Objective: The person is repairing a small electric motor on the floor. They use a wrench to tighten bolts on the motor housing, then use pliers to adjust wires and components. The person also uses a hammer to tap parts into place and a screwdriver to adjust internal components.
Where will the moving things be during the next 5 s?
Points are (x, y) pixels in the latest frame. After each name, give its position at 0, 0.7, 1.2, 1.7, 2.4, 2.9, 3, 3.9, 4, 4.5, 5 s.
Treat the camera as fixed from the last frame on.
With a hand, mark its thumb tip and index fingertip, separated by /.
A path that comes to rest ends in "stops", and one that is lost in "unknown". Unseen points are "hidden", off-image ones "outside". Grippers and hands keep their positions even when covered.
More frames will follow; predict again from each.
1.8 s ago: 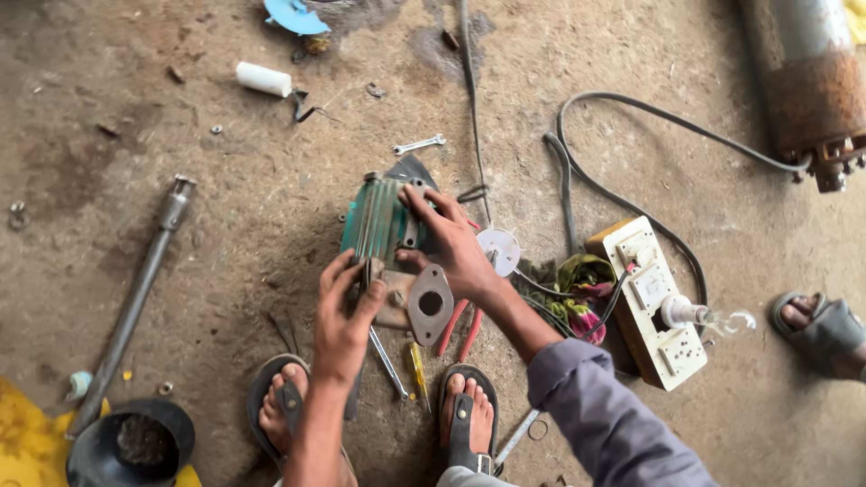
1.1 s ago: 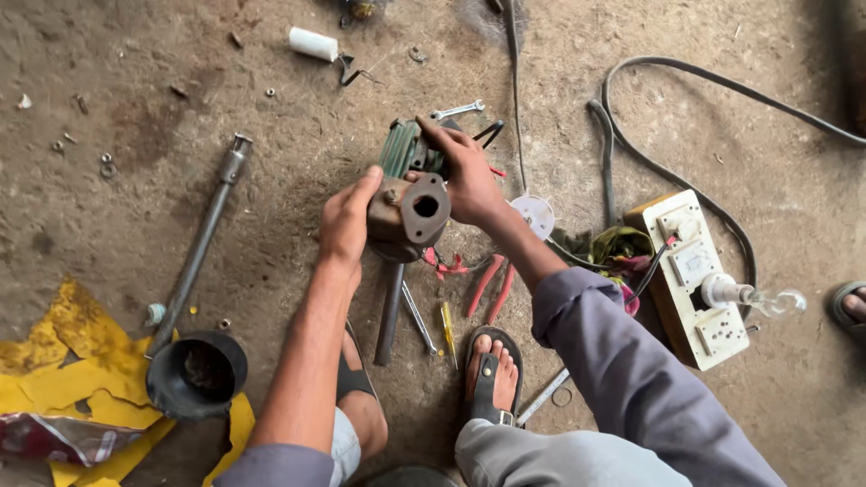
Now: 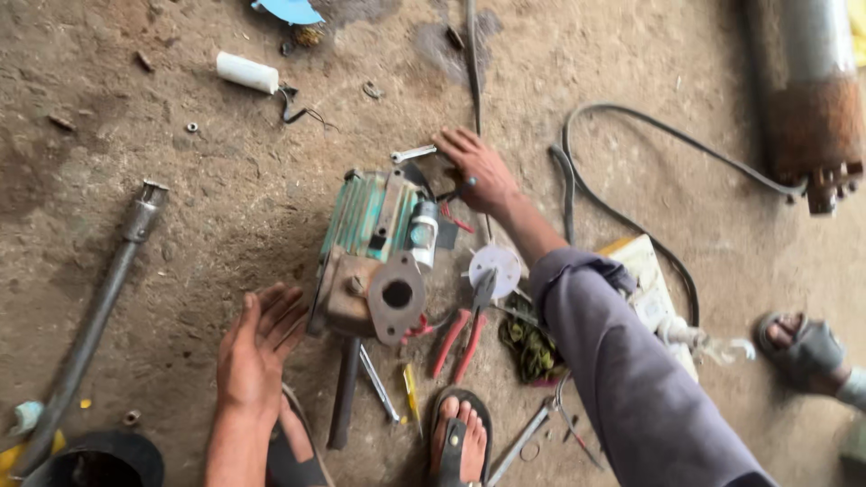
green electric pump motor with rusty housing: (375, 260) (375, 260) (375, 260) (375, 260) (375, 260) (375, 260) (375, 260) (375, 260) (375, 260) (367, 241) (375, 241)
small silver open-ended wrench: (417, 153) (466, 184) (402, 264) (326, 360) (300, 362) (304, 370) (306, 368) (394, 340) (429, 330) (425, 306) (426, 308)
left hand: (248, 296)/(281, 287) (273, 347)/(294, 332) (404, 377)/(412, 369) (338, 366)/(346, 359) (315, 367)/(317, 360) (316, 371)/(316, 355) (318, 370)/(319, 357) (402, 355)/(402, 344) (386, 346)/(383, 338) (315, 284)/(304, 263) (395, 270)/(357, 230)
right hand: (446, 167)/(435, 131) (454, 206)/(473, 190) (495, 375)/(502, 376) (644, 316)/(663, 302) (634, 294)/(653, 276) (623, 287)/(646, 268) (627, 284)/(654, 264) (415, 371)/(414, 353) (425, 345)/(424, 338) (429, 317)/(429, 311) (424, 314)/(433, 313)

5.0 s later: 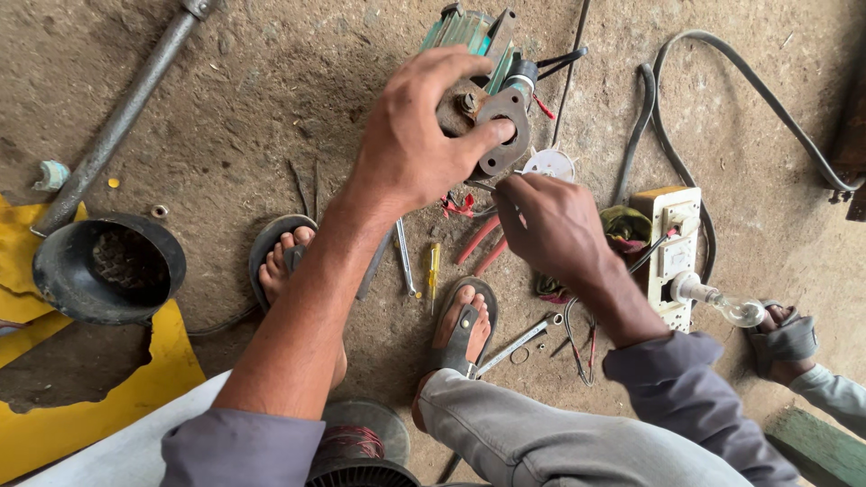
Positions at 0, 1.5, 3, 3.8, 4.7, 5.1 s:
small silver open-ended wrench: (498, 191) hidden hidden (479, 198) (485, 193) (494, 191)
left hand: (505, 129)/(476, 64) (491, 104)/(466, 79) (481, 100)/(445, 64) (484, 96)/(457, 75) stops
right hand: (499, 195)/(507, 198) (494, 192)/(494, 193) (492, 170)/(522, 110) (479, 203)/(484, 209) (481, 200)/(495, 216) (489, 198)/(502, 217)

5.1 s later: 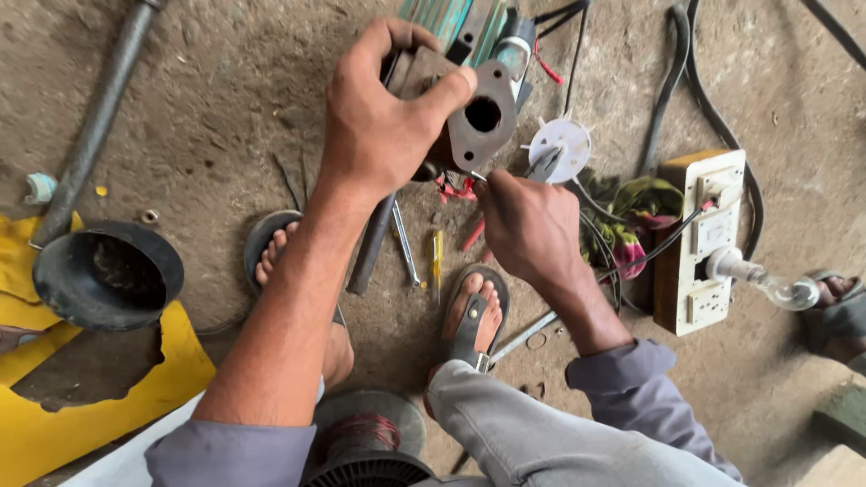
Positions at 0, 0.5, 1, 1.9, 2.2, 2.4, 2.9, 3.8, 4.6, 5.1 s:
green electric pump motor with rusty housing: (452, 73) (462, 78) (466, 67) (438, 80) (448, 84) (439, 75) (428, 77) (451, 67) stops
small silver open-ended wrench: (484, 181) (477, 189) (747, 253) (737, 249) (738, 249) (724, 246) (691, 244) (692, 243) (464, 224) (453, 232)
left hand: (455, 86)/(426, 61) (469, 79)/(434, 53) (460, 81)/(430, 33) outside/(387, 16) (449, 15)/(397, 35) (447, 11)/(397, 36) (427, 12)/(378, 34) (268, 76)/(294, 93) (457, 235)/(464, 228) (423, 238)/(428, 234)
right hand: (479, 189)/(495, 209) (475, 194)/(477, 208) (748, 247)/(737, 255) (733, 243)/(724, 256) (734, 245)/(724, 263) (722, 244)/(711, 256) (686, 248)/(687, 262) (678, 238)/(678, 245) (472, 236)/(463, 223) (746, 232)/(746, 218)

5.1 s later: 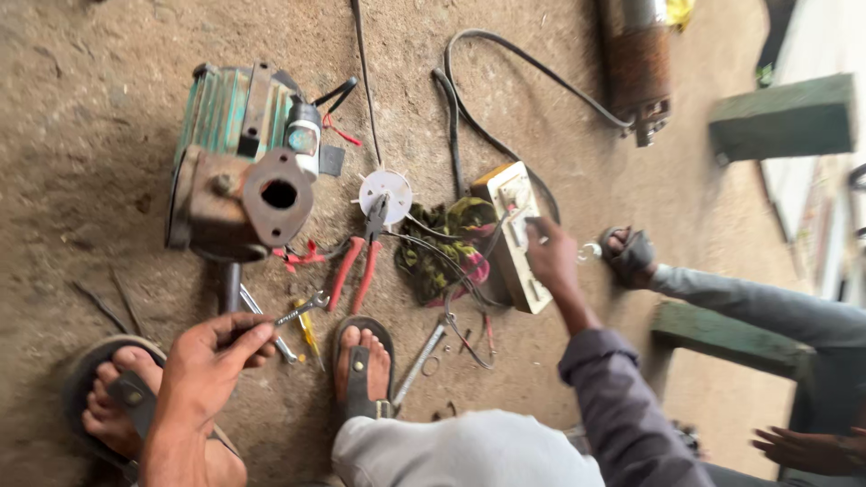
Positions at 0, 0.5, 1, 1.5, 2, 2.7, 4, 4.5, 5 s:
green electric pump motor with rusty housing: (244, 162) (244, 162) (244, 162) (244, 162) (242, 181) (243, 185) (230, 183) stops
small silver open-ended wrench: (295, 313) (271, 309) (276, 318) (288, 292) (304, 257) stops
left hand: (264, 330)/(270, 323) (250, 327)/(254, 320) (256, 330)/(255, 321) (269, 307)/(253, 282) (208, 278)/(169, 262) (275, 262)/(186, 244) (266, 265)/(185, 246) stops
right hand: (523, 229)/(522, 219) (515, 216)/(526, 203) (495, 210)/(511, 194) (312, 306)/(312, 308) (319, 264)/(326, 266) (317, 270)/(334, 275) (313, 258)/(342, 264) (313, 253)/(328, 258) (308, 264)/(321, 273)

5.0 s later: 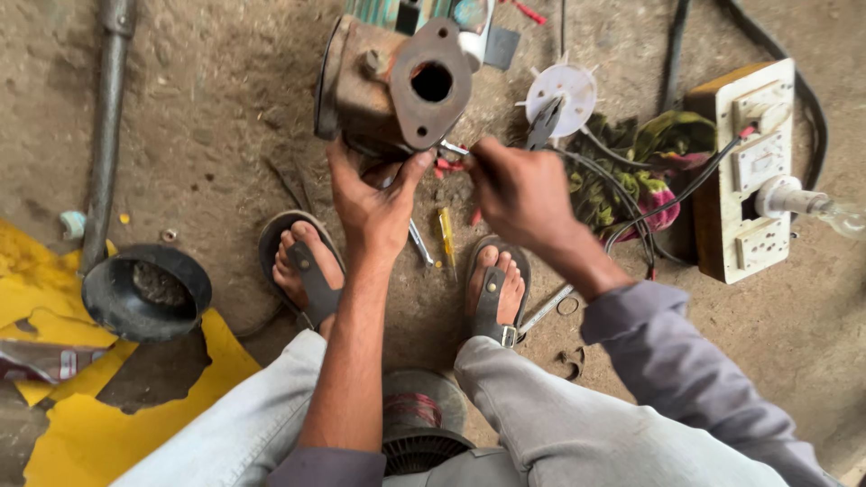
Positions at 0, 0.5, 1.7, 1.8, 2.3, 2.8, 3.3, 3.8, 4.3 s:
green electric pump motor with rusty housing: (403, 57) (402, 60) (396, 54) (394, 54) (401, 40) (408, 44) (412, 43) (418, 42) (407, 44)
small silver open-ended wrench: (461, 152) (454, 155) (450, 151) (452, 152) (492, 164) (473, 154) (481, 118) (484, 110) (468, 141)
left hand: (423, 161)/(354, 123) (422, 159)/(359, 124) (410, 145)/(351, 62) (410, 146)/(348, 66) (415, 155)/(305, 55) (423, 146)/(306, 57) (421, 147)/(303, 59) (422, 141)/(309, 67) (423, 140)/(309, 69)
right hand: (464, 163)/(477, 176) (460, 162)/(475, 173) (451, 153)/(469, 162) (448, 155)/(467, 164) (484, 179)/(493, 168) (470, 162)/(474, 150) (459, 134)/(450, 106) (456, 123)/(453, 96) (473, 150)/(466, 131)

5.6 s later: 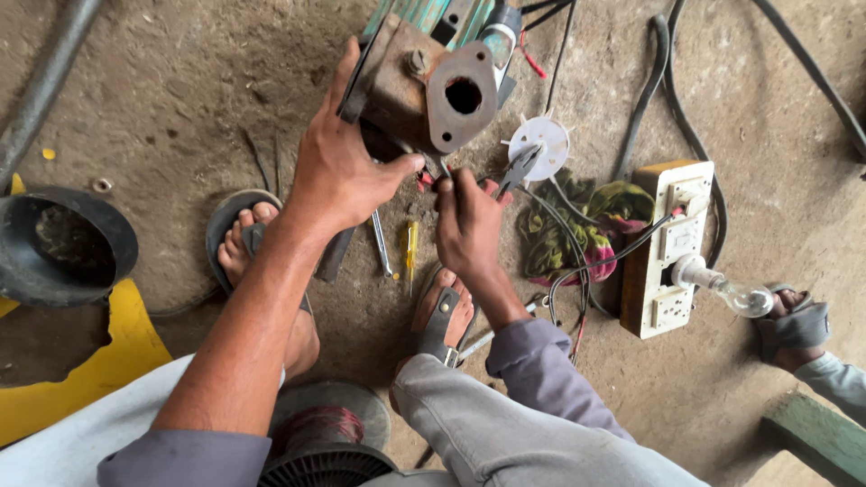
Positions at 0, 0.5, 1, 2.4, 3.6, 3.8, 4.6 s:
small silver open-ended wrench: (445, 174) (440, 175) (436, 168) (481, 171) (484, 143) (490, 137) (484, 171)
left hand: (424, 166)/(353, 46) (424, 165)/(360, 49) (426, 160)/(361, 45) (424, 157)/(339, 42) (429, 157)/(340, 60) (428, 157)/(349, 62) (427, 158)/(337, 60)
right hand: (448, 184)/(446, 197) (437, 179)/(437, 190) (428, 166)/(424, 147) (487, 183)/(486, 183) (475, 142)/(480, 116) (477, 141)/(484, 137) (505, 178)/(499, 162)

